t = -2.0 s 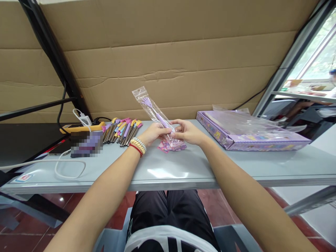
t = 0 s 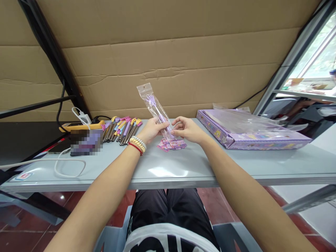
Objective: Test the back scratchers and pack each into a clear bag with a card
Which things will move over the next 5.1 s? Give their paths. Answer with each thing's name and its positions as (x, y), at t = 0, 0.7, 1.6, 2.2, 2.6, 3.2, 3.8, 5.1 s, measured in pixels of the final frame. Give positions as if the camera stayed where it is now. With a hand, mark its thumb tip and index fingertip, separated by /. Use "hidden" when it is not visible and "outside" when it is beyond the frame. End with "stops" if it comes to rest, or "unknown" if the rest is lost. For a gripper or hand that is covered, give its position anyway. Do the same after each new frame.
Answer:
clear bag with purple back scratcher: (156, 111) (161, 114) (172, 111) (175, 111) (179, 106) (181, 110) (183, 108) (178, 112)
left hand: (172, 123)/(169, 122) (178, 125)/(173, 124) (176, 136)/(175, 128) (176, 135)/(174, 127) (176, 133)/(176, 127) (176, 135)/(177, 129) (176, 132)/(174, 128) (178, 138)/(178, 131)
right hand: (171, 133)/(173, 127) (173, 135)/(172, 130) (172, 136)/(171, 128) (173, 137)/(170, 132) (174, 137)/(172, 135) (172, 138)/(170, 134) (172, 137)/(173, 133) (172, 138)/(170, 132)

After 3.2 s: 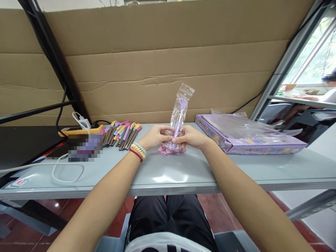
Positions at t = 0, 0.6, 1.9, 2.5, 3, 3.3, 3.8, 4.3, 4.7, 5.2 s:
clear bag with purple back scratcher: (180, 115) (182, 114) (177, 117) (176, 117) (166, 116) (167, 115) (167, 115) (178, 124) (179, 126) (178, 130)
small pink and purple card: hidden hidden hidden hidden hidden (177, 144) (177, 142) (189, 119) (196, 117) (201, 118)
left hand: (175, 140)/(176, 134) (176, 137)/(173, 132) (177, 142)/(177, 136) (175, 139)/(174, 139) (167, 135)/(164, 137) (166, 136)/(163, 138) (165, 136)/(163, 138) (167, 143)/(164, 146) (164, 143)/(164, 147) (160, 142)/(162, 144)
right hand: (172, 142)/(169, 138) (172, 141)/(172, 138) (172, 143)/(169, 137) (172, 134)/(170, 130) (176, 149)/(176, 143) (177, 151)/(179, 145) (176, 146)/(179, 143) (187, 119)/(191, 120) (196, 118)/(199, 120) (201, 118)/(204, 120)

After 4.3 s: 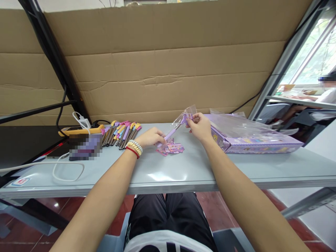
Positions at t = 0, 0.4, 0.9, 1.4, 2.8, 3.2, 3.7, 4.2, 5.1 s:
clear bag with purple back scratcher: (177, 124) (178, 126) (178, 129) (169, 128) stops
small pink and purple card: (188, 119) (195, 117) (200, 117) (198, 117) hidden (193, 118) (193, 118) (192, 118) (190, 119)
left hand: (166, 143)/(164, 145) (164, 143)/(164, 146) (159, 141)/(162, 143) (152, 140)/(152, 141) stops
right hand: (186, 119)/(190, 120) (195, 118)/(198, 120) (200, 117)/(203, 120) (198, 117)/(203, 119) unknown

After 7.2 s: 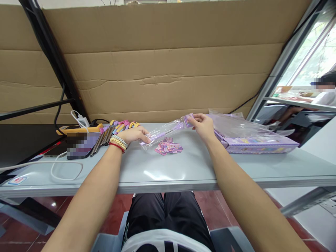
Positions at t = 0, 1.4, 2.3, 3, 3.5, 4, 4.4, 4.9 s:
clear bag with purple back scratcher: (166, 131) (168, 118) (193, 129) (194, 125) (196, 127) (198, 130) stops
small pink and purple card: (188, 120) (164, 100) (188, 123) (189, 119) stops
left hand: (151, 144)/(150, 144) (173, 132)/(173, 141) (170, 138)/(169, 135) (169, 140)/(168, 139) (162, 138)/(163, 137) (166, 141)/(162, 139) (165, 143)/(161, 140) (166, 144)/(162, 140)
right hand: (187, 118)/(191, 118) (165, 143)/(182, 141) (192, 137)/(195, 135) (197, 133)/(196, 131) (186, 128)/(185, 127) (176, 141)/(174, 142) stops

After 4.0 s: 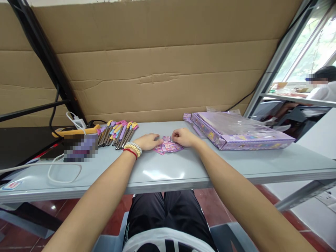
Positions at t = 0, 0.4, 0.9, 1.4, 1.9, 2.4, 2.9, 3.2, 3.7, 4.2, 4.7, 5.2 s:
pink telescopic back scratcher: hidden hidden hidden hidden hidden hidden hidden hidden (150, 121) (175, 124) (180, 122) (181, 127)
left hand: (164, 140)/(160, 138) (163, 142)/(160, 139) (164, 143)/(160, 139) (155, 134)/(152, 131) (149, 138)/(143, 135) (132, 129)/(123, 128) (131, 129)/(122, 129) (124, 129)/(122, 127) (143, 126)/(150, 122) (163, 134)/(169, 133) (161, 132)/(162, 133) (159, 135)/(161, 137)
right hand: (174, 140)/(172, 141) (174, 139)/(173, 141) (172, 141)/(173, 142) (169, 144)/(172, 143) (170, 144)/(172, 144) (170, 144)/(172, 144) (170, 144)/(173, 144) (170, 145)/(172, 144) (168, 134)/(172, 138) (170, 125)/(171, 128) (176, 116)/(179, 122) (172, 119)/(180, 125)

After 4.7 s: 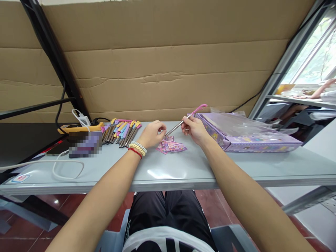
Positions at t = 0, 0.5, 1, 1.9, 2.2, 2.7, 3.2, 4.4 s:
pink telescopic back scratcher: (184, 122) (185, 127) (181, 132) (180, 138) stops
left hand: (164, 132)/(165, 132) (163, 135)/(164, 136) (158, 133)/(159, 134) (137, 127)/(133, 127) (135, 127)/(131, 127) (135, 128)/(130, 128) (140, 125)/(138, 123) unknown
right hand: (180, 116)/(183, 122) (177, 119)/(183, 125) (173, 129)/(178, 133) (172, 137)/(178, 139) (172, 137)/(179, 139) (172, 137)/(178, 140) stops

